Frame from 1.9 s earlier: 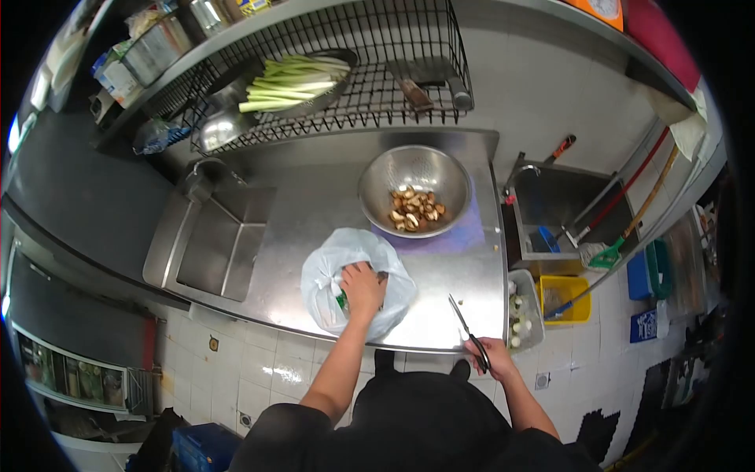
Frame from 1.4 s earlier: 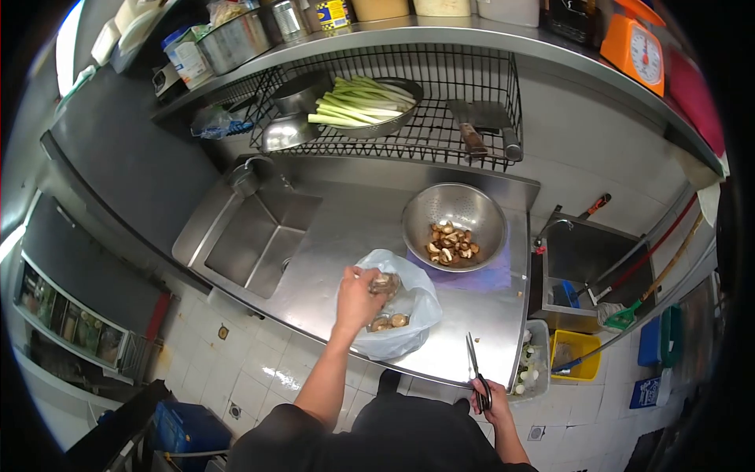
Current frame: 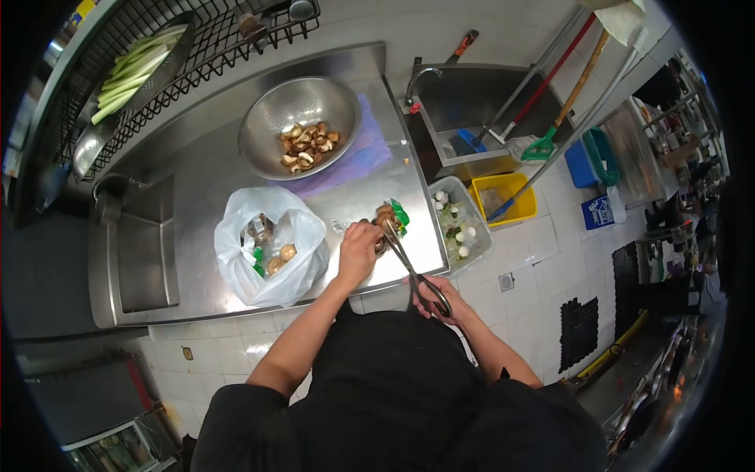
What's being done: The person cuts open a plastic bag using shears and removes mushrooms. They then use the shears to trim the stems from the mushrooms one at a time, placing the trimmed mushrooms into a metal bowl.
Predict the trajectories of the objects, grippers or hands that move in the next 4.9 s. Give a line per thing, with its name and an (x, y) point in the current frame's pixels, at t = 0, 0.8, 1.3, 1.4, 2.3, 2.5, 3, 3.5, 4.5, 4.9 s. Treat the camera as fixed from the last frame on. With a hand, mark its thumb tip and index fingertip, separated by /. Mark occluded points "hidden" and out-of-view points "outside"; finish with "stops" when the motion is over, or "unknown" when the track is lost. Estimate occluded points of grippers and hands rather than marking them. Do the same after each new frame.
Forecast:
black-handled shears: (413, 271) (407, 263) (415, 262) (411, 257) (473, 268) (422, 219) (378, 190) (424, 206) (428, 245) (409, 269)
clear and green mushroom packet: (385, 223) (378, 231) (394, 240) (394, 234) (382, 237) (384, 237) (369, 227) (372, 227) (378, 229) (378, 229)
left hand: (375, 233)/(379, 229) (364, 238)/(372, 230) (390, 250)/(389, 242) (394, 249)/(390, 240) (366, 237)/(361, 232) (374, 232)/(367, 228) (345, 214)/(341, 213) (308, 210)/(309, 211) (381, 228)/(382, 218) (359, 226)/(364, 220)
right hand: (419, 282)/(406, 281) (427, 272)/(404, 271) (440, 274)/(414, 275) (433, 270)/(410, 271) (459, 273)/(456, 260) (407, 245)/(425, 217) (390, 217)/(397, 195) (426, 226)/(431, 213) (430, 270)/(439, 247) (420, 293)/(426, 261)

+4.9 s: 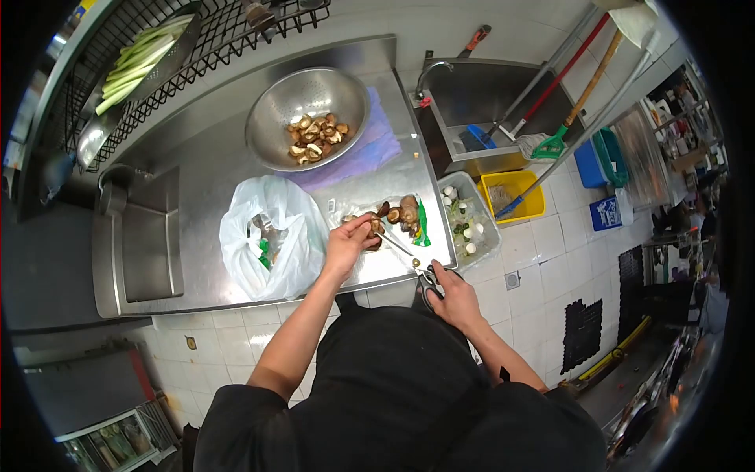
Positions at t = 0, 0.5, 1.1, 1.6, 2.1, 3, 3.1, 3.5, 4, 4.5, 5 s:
black-handled shears: (416, 264) (412, 261) (428, 262) (434, 259) (346, 185) (425, 262) (426, 260) (417, 257) (412, 261) (351, 170) (420, 238)
brown mushroom: (370, 227) (373, 229) (373, 231) (385, 215) (311, 148) hidden hidden hidden hidden hidden hidden
brown mushroom: hidden hidden hidden hidden hidden (365, 212) (364, 214) (373, 224) (364, 216) (308, 132) hidden
brown mushroom: hidden hidden hidden hidden hidden hidden hidden hidden hidden (344, 224) (359, 221)
left hand: (366, 220)/(372, 214) (367, 224)/(371, 219) (374, 220)/(369, 223) (375, 211)/(376, 209) (307, 143)/(302, 138) (368, 219)/(372, 200) (362, 208)/(361, 194) (367, 218)/(369, 211) (359, 214)/(360, 205) (302, 122)/(304, 120) (357, 225)/(357, 217)
right hand: (427, 290)/(434, 258) (426, 287)/(430, 254) (427, 282)/(432, 268) (437, 278)/(434, 264) (343, 201)/(345, 194) (425, 287)/(430, 264) (431, 285)/(436, 257) (433, 279)/(432, 250) (412, 282)/(414, 267) (346, 180)/(351, 180) (419, 254)/(421, 247)

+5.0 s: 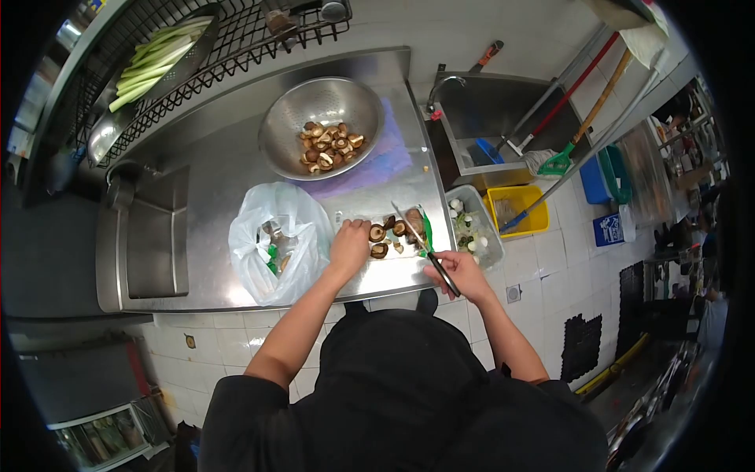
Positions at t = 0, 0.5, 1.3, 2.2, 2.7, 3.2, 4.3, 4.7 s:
black-handled shears: (427, 251) (425, 272) (420, 278) (433, 237) (428, 264) (416, 265) (452, 281) (433, 274)
brown mushroom: (379, 250) (379, 250) (379, 250) (379, 250) (378, 233) (377, 240) hidden hidden
left hand: (365, 235)/(366, 228) (378, 231)/(378, 221) (371, 229)/(369, 228) (388, 227)/(389, 221) (376, 223)/(379, 216) (371, 227)/(379, 227) (419, 234)/(414, 213) (390, 220)/(389, 216)
right hand: (425, 267)/(427, 260) (433, 295)/(439, 272) (419, 300)/(420, 289) (430, 246)/(435, 241) (440, 288)/(447, 259) (433, 285)/(434, 257) (441, 287)/(451, 275) (438, 297)/(446, 271)

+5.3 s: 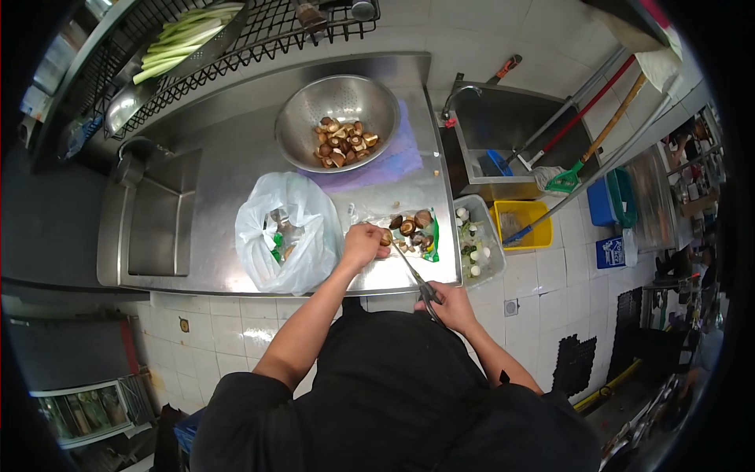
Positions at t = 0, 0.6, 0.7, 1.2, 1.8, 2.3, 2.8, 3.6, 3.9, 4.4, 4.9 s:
black-handled shears: (419, 281) (446, 279) (448, 280) (434, 274) (421, 270) (435, 283) (450, 288) (425, 267) (423, 272) (413, 258) (388, 188)
brown mushroom: (407, 228) (402, 228) (401, 227) (396, 227) (387, 240) hidden hidden hidden hidden hidden hidden
brown mushroom: (422, 218) (422, 218) (422, 218) (422, 218) (422, 218) (422, 218) (424, 212) (393, 230) (390, 242) (388, 210) (325, 130)
left hand: (381, 227)/(384, 231) (409, 227)/(417, 218) (407, 232)/(415, 221) (393, 214)/(397, 217) (382, 228)/(387, 234) (363, 157)/(372, 151) (423, 222)/(426, 205) (389, 218)/(394, 219) (387, 227)/(391, 230) (388, 212)/(388, 196) (333, 134)/(321, 129)
right hand: (419, 301)/(424, 291) (435, 292)/(447, 286) (438, 292)/(449, 286) (438, 299)/(450, 271) (430, 288)/(436, 267) (430, 294)/(433, 291) (441, 292)/(445, 291) (433, 292)/(442, 265) (432, 294)/(439, 275) (406, 273)/(409, 266) (379, 199)/(386, 200)

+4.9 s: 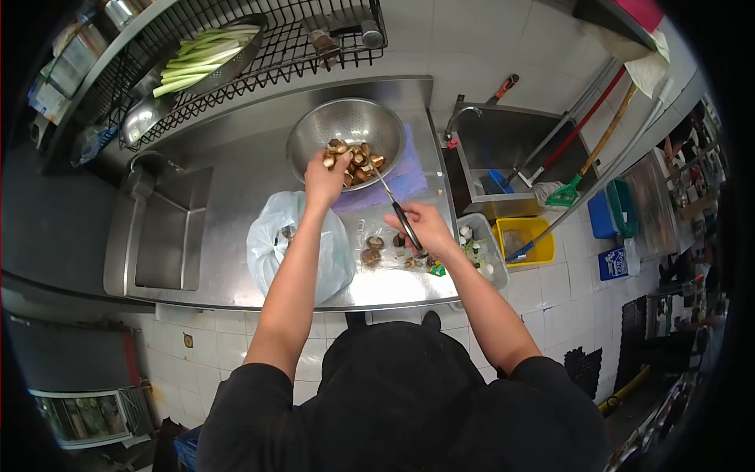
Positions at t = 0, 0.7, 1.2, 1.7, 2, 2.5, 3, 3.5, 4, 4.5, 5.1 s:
black-handled shears: (395, 205) (434, 289) (440, 282) (429, 280) (432, 289) (390, 215) (430, 246) (427, 284) (420, 277) (427, 290) (381, 226)
brown mushroom: (374, 242) (385, 242) (395, 242) (396, 249) (395, 236) (360, 167) hidden hidden hidden hidden hidden
brown mushroom: (370, 256) (370, 256) (370, 256) (370, 256) (370, 256) (370, 256) (378, 249) (386, 242) (389, 250) (381, 248) (354, 179)
left hand: (343, 155)/(331, 150) (375, 242)/(372, 237) (393, 249)/(393, 241) (396, 254)/(395, 238) (394, 243)/(388, 226) (357, 175)/(348, 159) (388, 246)/(390, 241) (377, 235)/(387, 238) (383, 238)/(394, 248) (378, 240)/(386, 245) (356, 186)/(350, 179)
right hand: (387, 216)/(393, 217) (428, 298)/(434, 298) (440, 303)/(449, 285) (438, 302)/(444, 279) (425, 306)/(430, 295) (385, 232)/(390, 222) (421, 255)/(426, 254) (429, 306)/(440, 283) (428, 297)/(435, 270) (425, 307)/(428, 292) (371, 243)/(380, 233)

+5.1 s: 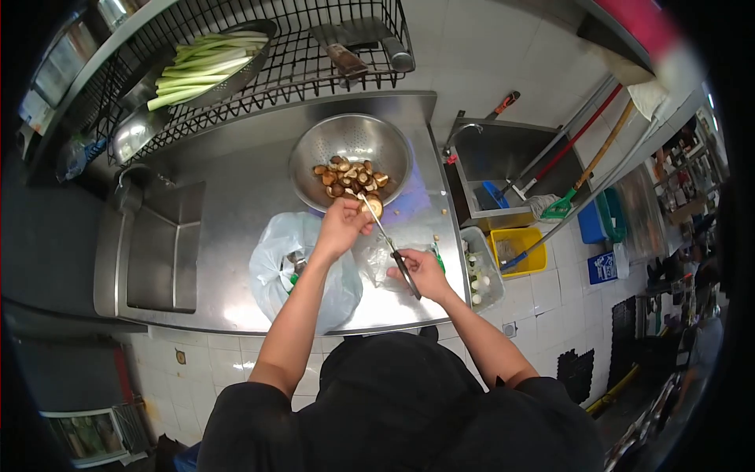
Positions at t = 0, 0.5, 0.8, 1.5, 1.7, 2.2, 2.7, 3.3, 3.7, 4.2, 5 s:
black-handled shears: (394, 251) (459, 259) (452, 264) (462, 290) (457, 306) (443, 307) (446, 313) (398, 258) (392, 231) (431, 265) (467, 318)
clear and green mushroom packet: (395, 262) (395, 262) (410, 264) (415, 269) (415, 269) (415, 269) (415, 269) (415, 269) (415, 269) (376, 250) (394, 261)
brown mushroom: (424, 270) (424, 270) (435, 278) (413, 269) (415, 273) (407, 278) (395, 264) (373, 214) (366, 199) hidden hidden
left hand: (368, 211)/(360, 203) (398, 235)/(402, 236) (437, 286)/(443, 272) (405, 259)/(414, 257) (409, 262)/(418, 256) (407, 262)/(417, 265) (400, 261)/(402, 257) (369, 213)/(368, 203) (348, 170)/(349, 177) (378, 250)/(367, 250) (419, 271)/(418, 261)
right hand: (385, 270)/(391, 257) (444, 259)/(457, 256) (445, 272)/(459, 263) (465, 309)/(470, 290) (465, 325)/(467, 301) (452, 320)/(452, 300) (440, 327)/(444, 315) (390, 274)/(397, 255) (382, 235)/(385, 230) (416, 274)/(426, 268) (460, 325)/(459, 315)

